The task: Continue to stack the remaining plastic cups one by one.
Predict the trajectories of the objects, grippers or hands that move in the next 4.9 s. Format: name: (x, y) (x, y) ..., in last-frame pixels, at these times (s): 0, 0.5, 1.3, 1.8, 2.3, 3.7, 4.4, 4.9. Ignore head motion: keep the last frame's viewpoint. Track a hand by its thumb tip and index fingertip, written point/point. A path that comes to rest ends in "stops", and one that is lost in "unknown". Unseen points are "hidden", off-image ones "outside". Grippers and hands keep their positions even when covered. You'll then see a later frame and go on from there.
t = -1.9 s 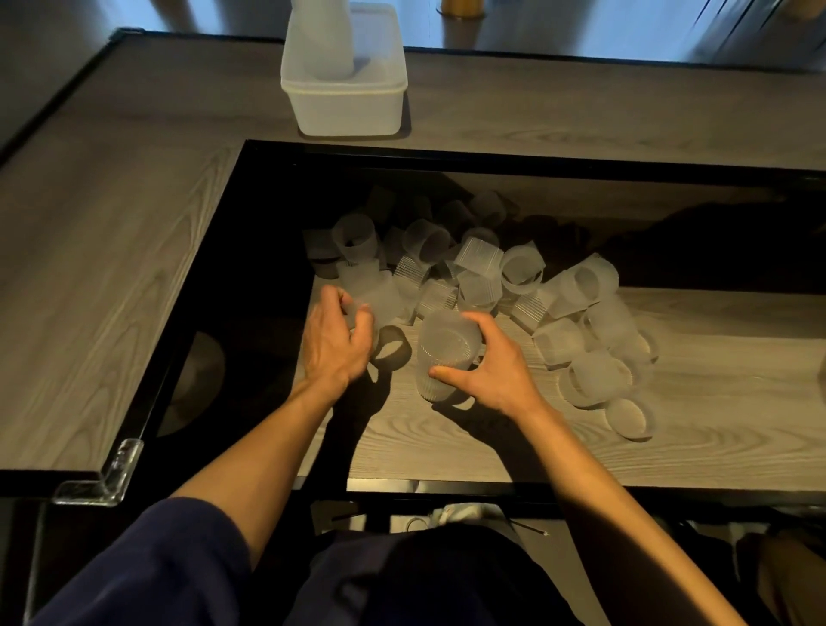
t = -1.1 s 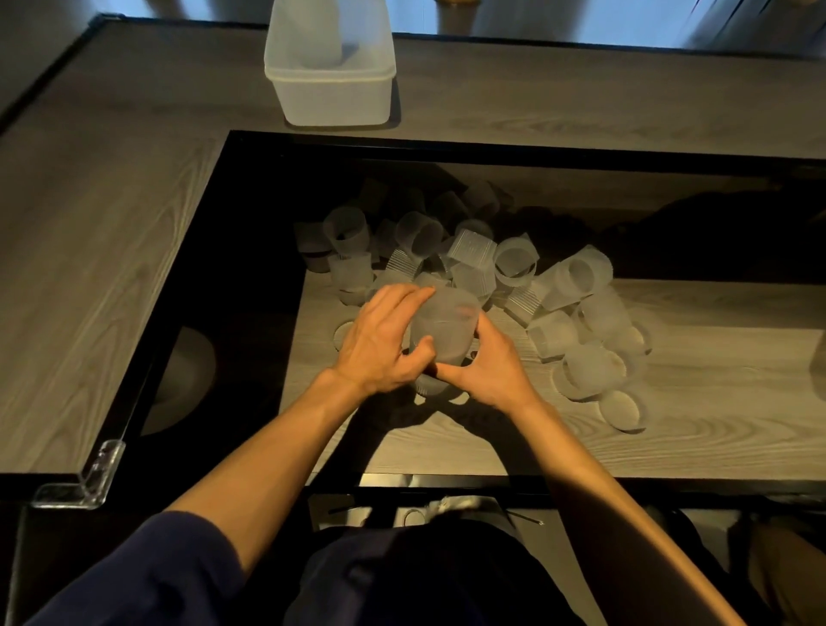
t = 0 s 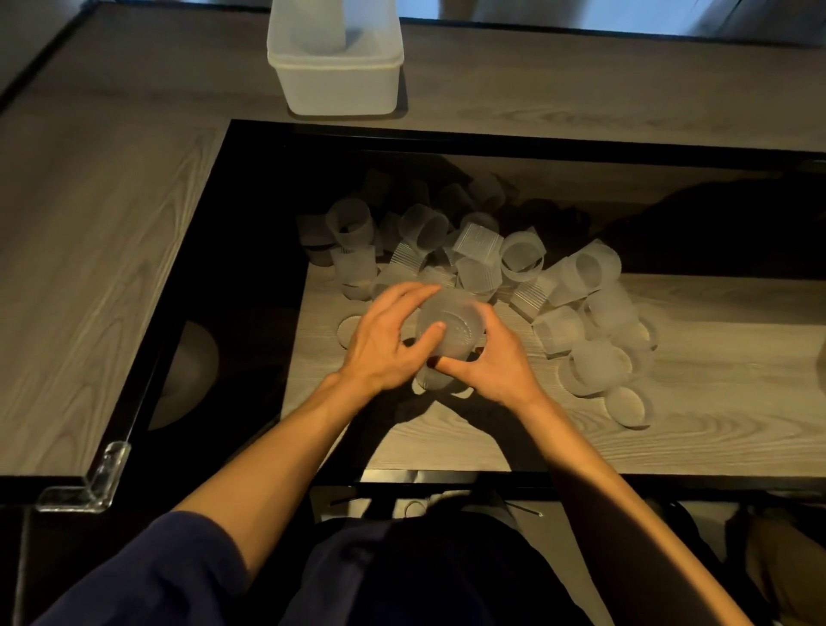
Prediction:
translucent ribbed plastic cup: (354, 327) (353, 329) (452, 302) (456, 314) hidden hidden hidden hidden
translucent ribbed plastic cup: (394, 280) (394, 280) (394, 280) (394, 280) hidden (401, 300) (399, 284) (435, 281)
left hand: (436, 322)/(434, 290) (373, 354)/(358, 337) (462, 331)/(442, 259) (461, 340)/(461, 272) (434, 281)/(433, 257) (415, 308)/(385, 288) (387, 281)/(374, 283) (440, 281)/(440, 240)

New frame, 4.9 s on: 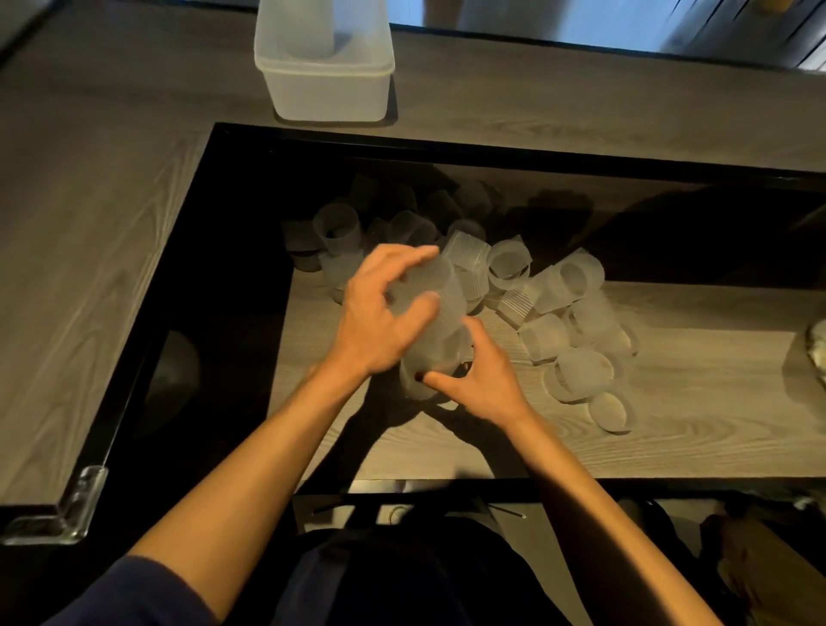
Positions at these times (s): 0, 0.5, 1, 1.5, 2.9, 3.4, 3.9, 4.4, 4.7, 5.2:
translucent ribbed plastic cup: (429, 294) (450, 314) hidden hidden hidden hidden hidden hidden hidden hidden
translucent ribbed plastic cup: (585, 370) (585, 370) (585, 370) (590, 364) (436, 332) hidden hidden hidden hidden hidden
translucent ribbed plastic cup: (559, 381) (559, 381) (559, 381) (559, 381) (559, 381) (554, 378) (492, 318) (440, 330) (441, 338) hidden
left hand: (432, 293)/(432, 250) (467, 331)/(454, 278) (455, 364)/(435, 282) (452, 387)/(436, 318) (450, 386)/(434, 318) (446, 383)/(431, 316) (454, 386)/(432, 316) (448, 386)/(434, 328) (451, 389)/(434, 321) (454, 384)/(442, 321)
right hand: (419, 375)/(444, 317) (419, 375)/(443, 319) (416, 376)/(440, 314) (563, 359)/(579, 345) (440, 361)/(450, 362) (515, 402)/(516, 395) (516, 314)/(529, 320) (444, 339)/(437, 326) (449, 368)/(436, 353) (562, 428)/(580, 407)

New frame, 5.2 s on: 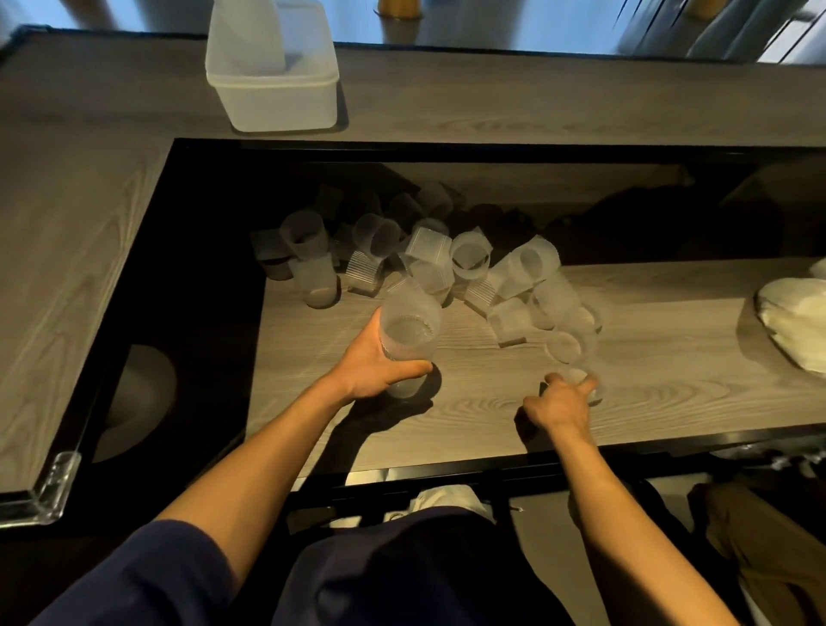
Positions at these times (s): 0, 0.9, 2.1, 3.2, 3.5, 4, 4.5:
translucent ribbed plastic cup: (581, 385) (412, 310) hidden hidden hidden hidden hidden
translucent ribbed plastic cup: (568, 343) (568, 343) (556, 347) (536, 291) (418, 300) hidden hidden
translucent ribbed plastic cup: (510, 321) (510, 321) (510, 321) (510, 321) (510, 321) (510, 321) (477, 352)
right hand: (533, 404)/(550, 383) (428, 314)/(419, 300) (532, 372)/(541, 351) (533, 313)/(535, 304) (442, 307)/(427, 303) (496, 301)/(502, 275) (471, 372)/(491, 342)

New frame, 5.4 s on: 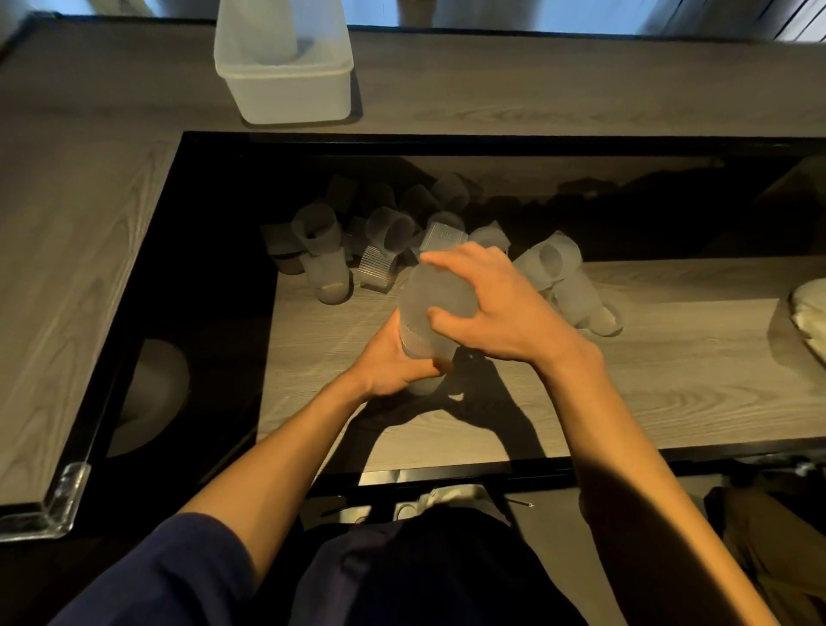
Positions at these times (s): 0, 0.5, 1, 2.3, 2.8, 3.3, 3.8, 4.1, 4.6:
stack of translucent plastic cups: (427, 343) (433, 342) (440, 327) (439, 326) (441, 327) (441, 328) (439, 335) (438, 335) (441, 328)
translucent ribbed plastic cup: (436, 303) (452, 292) hidden hidden hidden hidden hidden hidden hidden
translucent ribbed plastic cup: (541, 265) (541, 265) (544, 260) (555, 255) (559, 240) (519, 243) (473, 264) (454, 288) (449, 299)
right hand: (430, 310)/(424, 251) (434, 304)/(426, 247) (524, 286)/(542, 262) (547, 279)/(567, 260) (560, 259)/(585, 233) (503, 260)/(525, 241) (462, 292)/(479, 209) (439, 299)/(440, 237) (465, 266)/(476, 229)

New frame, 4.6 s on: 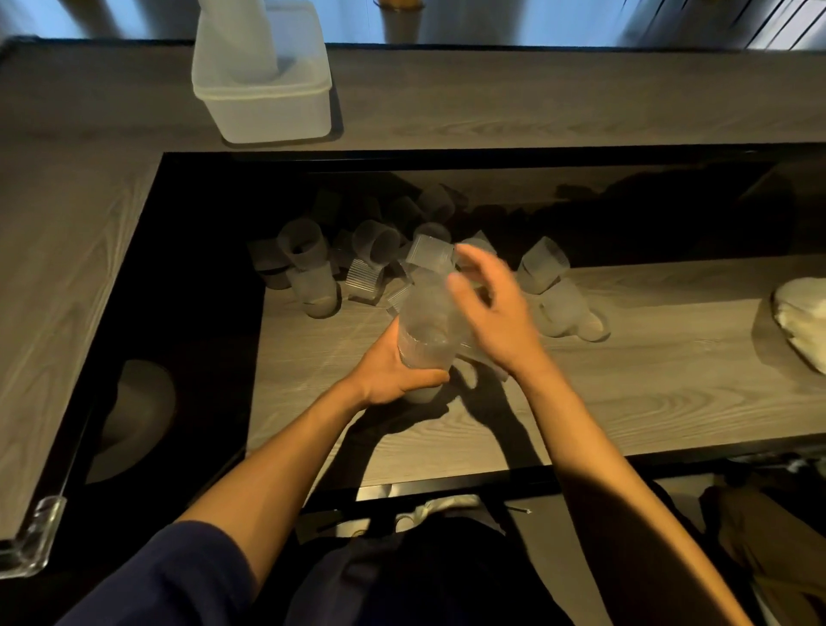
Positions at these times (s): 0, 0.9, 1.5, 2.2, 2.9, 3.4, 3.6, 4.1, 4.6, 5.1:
stack of translucent plastic cups: (429, 341) (430, 341) (428, 342) (426, 348) (422, 340) (403, 337) (404, 336) (403, 344) (402, 342) (394, 331)
translucent ribbed plastic cup: (481, 358) (477, 365) (479, 262) (432, 302) hidden hidden hidden hidden hidden hidden
translucent ribbed plastic cup: hidden hidden hidden hidden (466, 338) (449, 291) (444, 245) (401, 301) (400, 300) hidden
left hand: (447, 378)/(429, 319) (445, 376)/(429, 320) (447, 377)/(429, 322) (449, 378)/(430, 325) (438, 378)/(422, 321) (421, 374)/(403, 318) (416, 373)/(402, 318) (421, 373)/(405, 313) (416, 375)/(405, 313) (370, 350)/(381, 319)
right hand: (449, 279)/(459, 243) (466, 368)/(483, 336) (476, 245)/(492, 202) (410, 319)/(408, 256) (450, 340)/(470, 310) (437, 305)/(459, 266) (442, 250)/(466, 208) (381, 305)/(377, 242) (381, 298)/(380, 233) (374, 339)/(389, 235)

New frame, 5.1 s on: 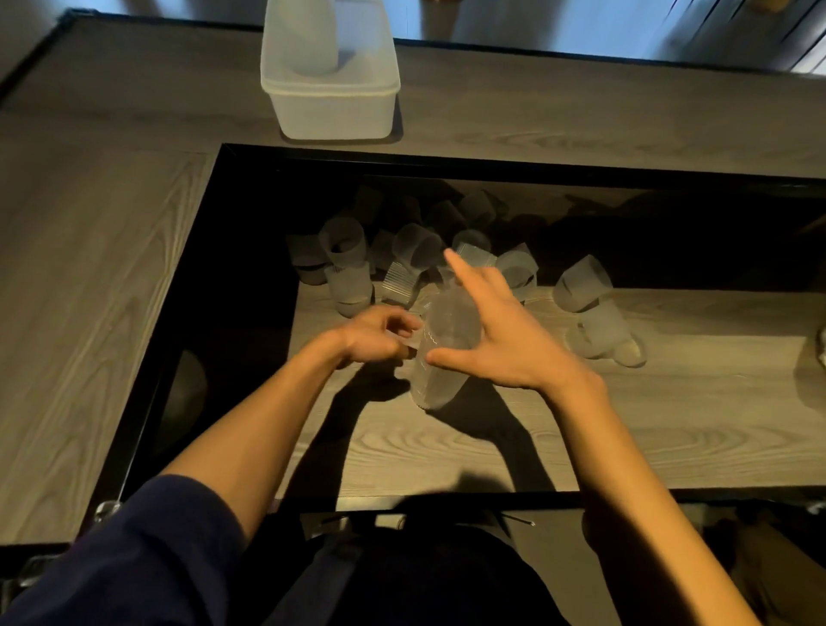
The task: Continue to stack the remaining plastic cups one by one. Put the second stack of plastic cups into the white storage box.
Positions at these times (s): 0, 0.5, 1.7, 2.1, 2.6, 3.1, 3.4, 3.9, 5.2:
stack of translucent plastic cups: (445, 348) (454, 345) (453, 353) (451, 366) (451, 354) (458, 308) (466, 188) outside outside
translucent ribbed plastic cup: (348, 285) (351, 287) (452, 264) (468, 312) (460, 327) hidden hidden hidden hidden
left hand: (408, 359)/(421, 328) (357, 296)/(338, 270) (433, 270)/(416, 220) (445, 321)/(462, 264) (445, 370)/(451, 286) (445, 337)/(447, 274) (461, 185)/(458, 122) outside (385, 25)/(382, 17)
right hand: (426, 356)/(448, 248) (424, 366)/(476, 281) (428, 360)/(467, 293) (426, 359)/(471, 297) (425, 363)/(466, 297) (442, 346)/(480, 275) (456, 202)/(489, 137) outside (441, 70)/(427, 53)

